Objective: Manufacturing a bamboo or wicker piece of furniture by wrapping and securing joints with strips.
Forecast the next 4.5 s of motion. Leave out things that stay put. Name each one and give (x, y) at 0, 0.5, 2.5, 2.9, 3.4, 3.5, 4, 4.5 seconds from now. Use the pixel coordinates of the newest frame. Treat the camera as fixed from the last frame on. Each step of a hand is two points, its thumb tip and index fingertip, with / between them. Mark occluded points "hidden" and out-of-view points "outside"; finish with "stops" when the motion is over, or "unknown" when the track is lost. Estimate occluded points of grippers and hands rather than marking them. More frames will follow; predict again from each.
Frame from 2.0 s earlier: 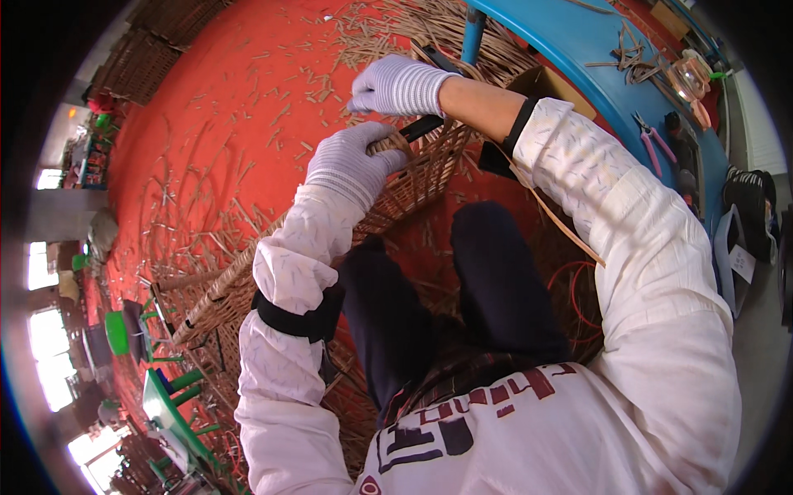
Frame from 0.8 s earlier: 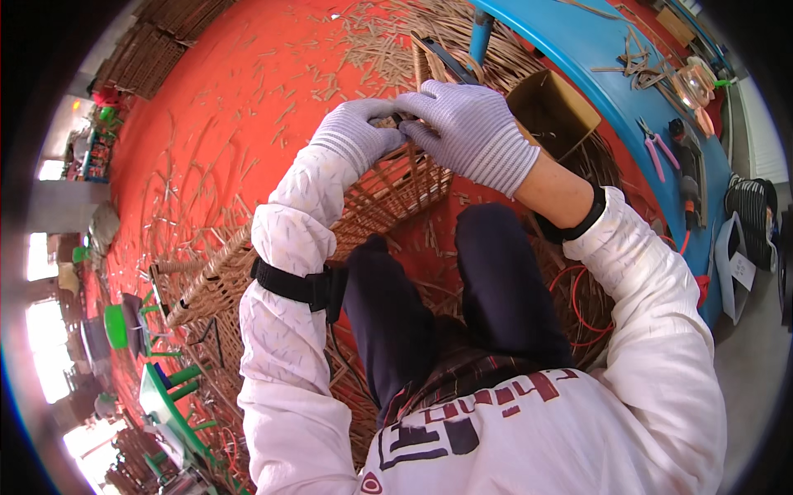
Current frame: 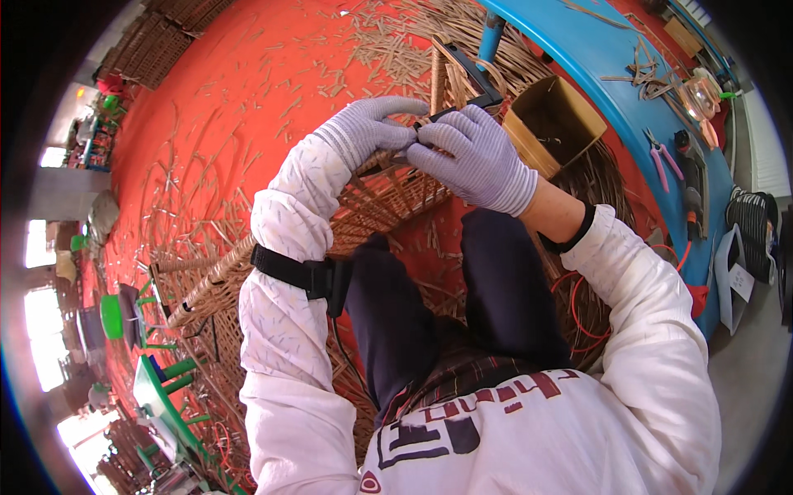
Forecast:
woven wicker furniture frame: (357, 217) (267, 261) (347, 219) (347, 215) (268, 251) (268, 252) (272, 249) (273, 246)
tan wicker wrapping strip: hidden (547, 191) (412, 131) (495, 217) (476, 211) (472, 211) (495, 205) (515, 214)
left hand: (413, 136)/(427, 113) (383, 125)/(376, 117) (396, 126)/(398, 127) (401, 128)/(404, 125) (396, 139)/(402, 112) (399, 141)/(400, 112) (408, 132)/(395, 118) (406, 133)/(393, 113)
right hand: (433, 161)/(410, 153) (399, 107)/(395, 96) (418, 147)/(409, 115) (418, 145)/(412, 134) (422, 141)/(410, 130) (420, 140)/(408, 128) (422, 98)/(426, 90) (442, 116)/(440, 100)

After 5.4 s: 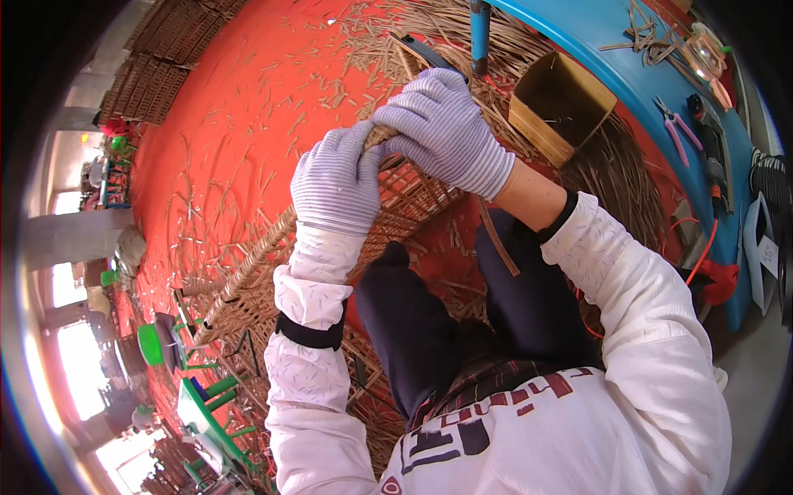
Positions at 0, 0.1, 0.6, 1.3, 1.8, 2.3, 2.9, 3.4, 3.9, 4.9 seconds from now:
woven wicker furniture frame: (273, 278) (272, 275) (276, 272) (274, 269) (376, 217) (374, 220) (372, 222) (366, 229) (368, 225) (398, 243)
tan wicker wrapping strip: (487, 220) (484, 215) (474, 217) (485, 212) (466, 138) (468, 145) (471, 147) (469, 149) (471, 146) (572, 190)
left hand: (377, 151)/(372, 126) (376, 149)/(369, 122) (385, 150)/(369, 118) (388, 149)/(372, 124) (376, 142)/(360, 123) (373, 141)/(363, 119) (373, 143)/(358, 126) (368, 140)/(357, 119) (366, 139)/(356, 122) (458, 282)/(451, 253)
right hand: (388, 147)/(379, 118) (388, 143)/(381, 114) (388, 133)/(382, 112) (395, 137)/(381, 112) (402, 175)/(391, 140) (387, 187)/(386, 135) (383, 190)/(386, 136) (371, 192)/(377, 134) (378, 188)/(380, 135) (615, 225)/(603, 212)

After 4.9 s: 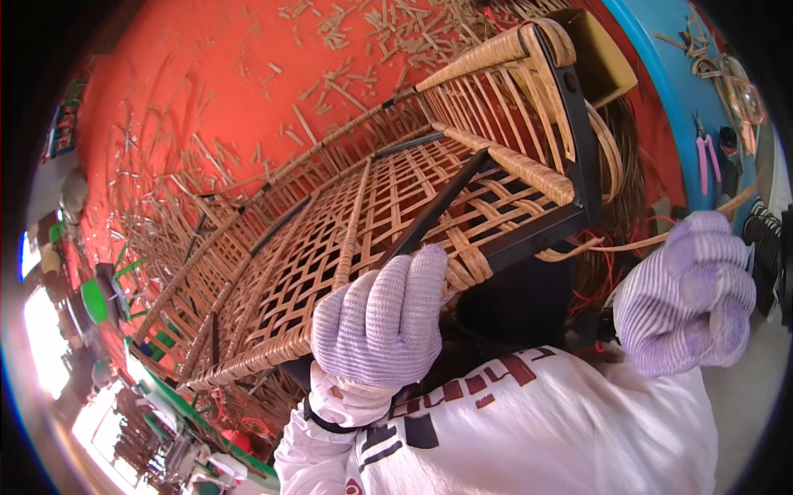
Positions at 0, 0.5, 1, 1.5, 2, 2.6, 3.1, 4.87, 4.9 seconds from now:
woven wicker furniture frame: (347, 223) (366, 232) (357, 231) (354, 224) (175, 256) (152, 235) (153, 231) (296, 148) (304, 142)
tan wicker wrapping strip: (644, 243) (686, 219) (633, 167) (628, 137) outside outside outside hidden hidden
left hand: (428, 285)/(424, 248) (434, 297)/(432, 264) (422, 306)/(429, 299) (421, 259)/(411, 233) (333, 72)/(310, 47) (293, 58)/(293, 13) (296, 52)/(293, 8) (232, 35)/(227, 20) (226, 42)/(221, 26)
right hand: (680, 328)/(676, 306) (582, 341)/(594, 311) (541, 300)/(545, 278) (523, 217)/(523, 216) (361, 70)/(355, 12) (326, 40)/outside (324, 38)/outside (736, 233)/(745, 232) (735, 231)/(744, 232)

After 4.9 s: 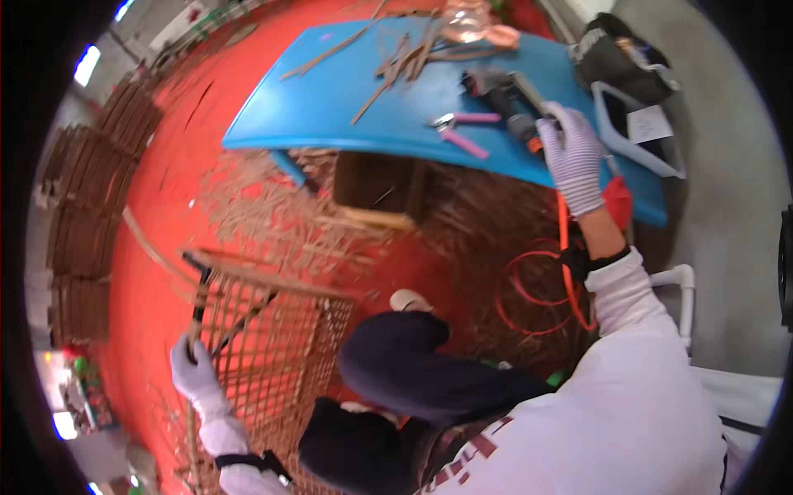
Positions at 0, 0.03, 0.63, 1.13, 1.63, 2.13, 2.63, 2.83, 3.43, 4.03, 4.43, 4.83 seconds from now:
woven wicker furniture frame: (266, 371) (269, 366) (260, 381) (256, 384) (254, 389) (253, 393) stops
tan wicker wrapping strip: (159, 257) (163, 250) (206, 229) (213, 217) (212, 222) (216, 219) (200, 238) (204, 235) (204, 237) stops
gray pneumatic staple gun: (506, 99) (506, 99) (511, 81) (548, 35) (340, 301) (276, 315) (271, 310) stops
left hand: (200, 332)/(192, 325) (200, 336)/(192, 329) (215, 324)/(207, 318) (218, 323)/(212, 320) (216, 325)/(211, 320) (216, 324)/(207, 317) (216, 326)/(207, 318) (216, 325)/(206, 317) (214, 325)/(206, 318) (204, 329)/(206, 319) (217, 331)/(204, 316) (216, 325)/(203, 316)
right hand: (546, 126)/(551, 110) (550, 123)/(558, 108) (518, 99)/(525, 75) (549, 56)/(551, 41) (385, 292)/(327, 280) (301, 311)/(264, 315) (294, 304)/(261, 311) (293, 304)/(261, 311) (292, 306)/(259, 311) (289, 304)/(259, 307) stops

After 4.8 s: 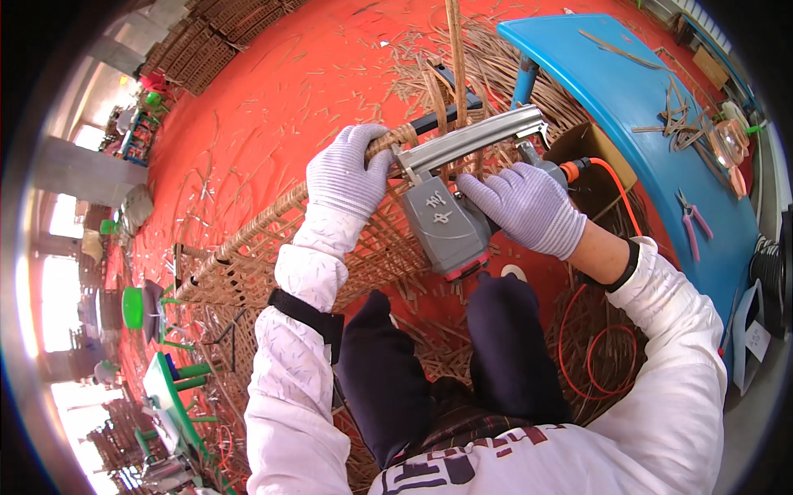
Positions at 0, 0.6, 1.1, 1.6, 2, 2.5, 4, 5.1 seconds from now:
woven wicker furniture frame: (353, 247) (278, 255) (277, 257) (277, 257) (279, 256) (279, 257) (380, 264) (425, 233)
tan wicker wrapping strip: (458, 64) (457, 62) (461, 60) (462, 60) (466, 61) (476, 60) (473, 102) (386, 99)
gray pneumatic staple gun: (461, 188) (461, 187) (464, 187) (462, 187) (461, 187) (462, 187) (713, 237) (723, 248)
left hand: (386, 152)/(380, 131) (384, 149)/(381, 133) (385, 147)/(382, 135) (386, 149)/(382, 133) (386, 148)/(382, 133) (372, 144)/(372, 132) (407, 175)/(402, 153) (380, 171)/(363, 165)
right hand: (492, 203)/(467, 176) (494, 201)/(468, 173) (497, 201)/(471, 173) (496, 202)/(469, 177) (490, 204)/(469, 177) (491, 201)/(474, 173) (707, 258)/(722, 249) (716, 310)/(722, 306)

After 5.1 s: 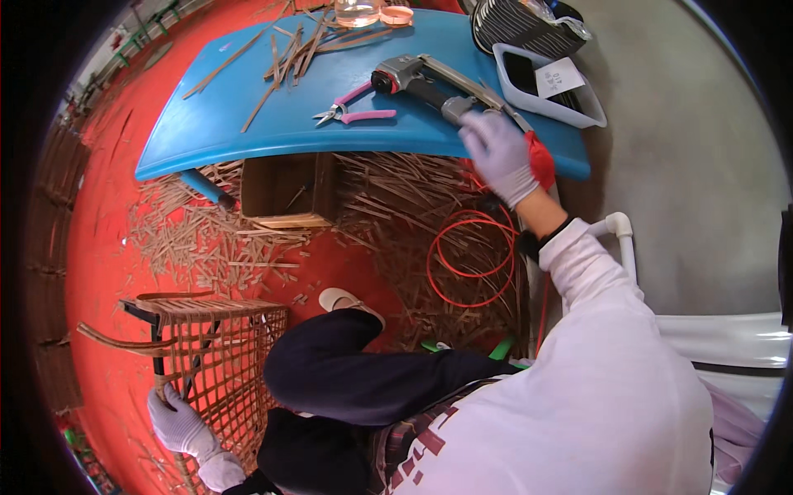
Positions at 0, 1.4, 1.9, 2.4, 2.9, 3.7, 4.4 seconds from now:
woven wicker furniture frame: (223, 377) outside outside outside outside outside (208, 490)
tan wicker wrapping strip: (124, 344) (175, 273) (180, 279) (207, 280) (194, 278) (139, 282) (132, 283)
metal weaving tool with red cloth: (530, 139) (399, 325) (345, 335) (218, 338) (204, 331) (181, 330) (176, 328)
left hand: (164, 383)/(158, 387) (185, 386)/(167, 380) (183, 388)/(168, 382) (188, 390)/(184, 389) (181, 389)/(178, 388) (181, 386)/(172, 391) (175, 382)/(165, 387)
right hand: (463, 134)/(465, 124) (419, 305)/(411, 308) (357, 333)/(357, 326) (241, 320)/(220, 320) (222, 311)/(201, 314) (196, 308)/(180, 314) (187, 301)/(176, 304)

